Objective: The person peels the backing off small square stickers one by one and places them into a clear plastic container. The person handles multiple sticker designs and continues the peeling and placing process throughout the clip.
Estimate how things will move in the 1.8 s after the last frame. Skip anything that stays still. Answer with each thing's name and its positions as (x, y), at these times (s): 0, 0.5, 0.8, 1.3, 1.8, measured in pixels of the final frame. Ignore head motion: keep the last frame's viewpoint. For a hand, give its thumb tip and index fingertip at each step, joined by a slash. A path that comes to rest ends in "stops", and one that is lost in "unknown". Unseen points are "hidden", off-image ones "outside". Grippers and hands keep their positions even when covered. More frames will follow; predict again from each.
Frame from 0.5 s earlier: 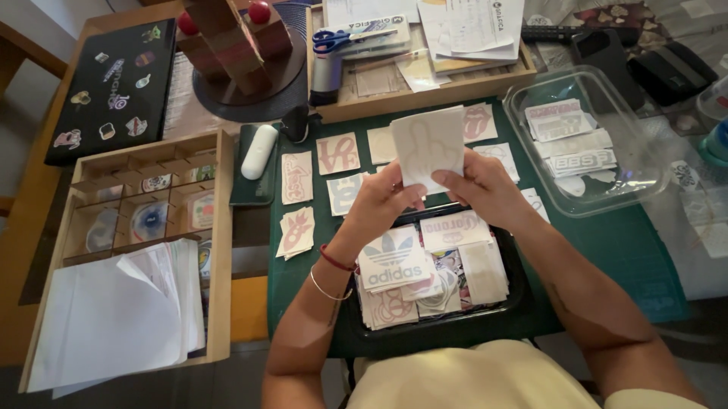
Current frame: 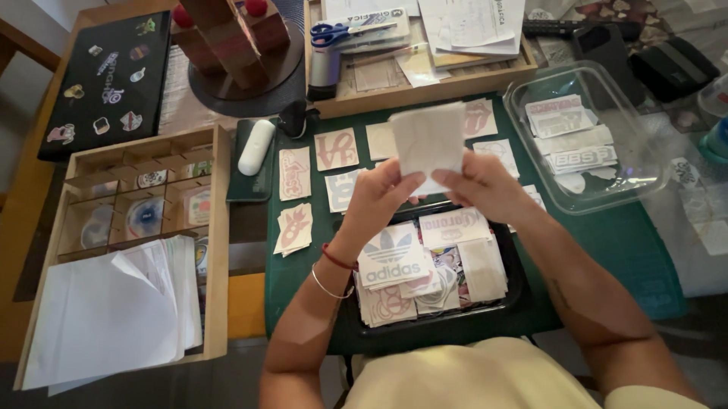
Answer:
stack of white hand-outline stickers: (429, 147) (409, 173) (431, 187) (426, 173) (410, 166)
left hand: (419, 177)/(417, 173) (392, 154)/(389, 160) (413, 169)/(406, 176) (420, 170)/(435, 172) (405, 154)/(419, 151)
right hand: (437, 174)/(451, 199) (425, 197)/(438, 214) (426, 182)/(439, 184) (437, 160)/(452, 165) (482, 124)/(482, 142)

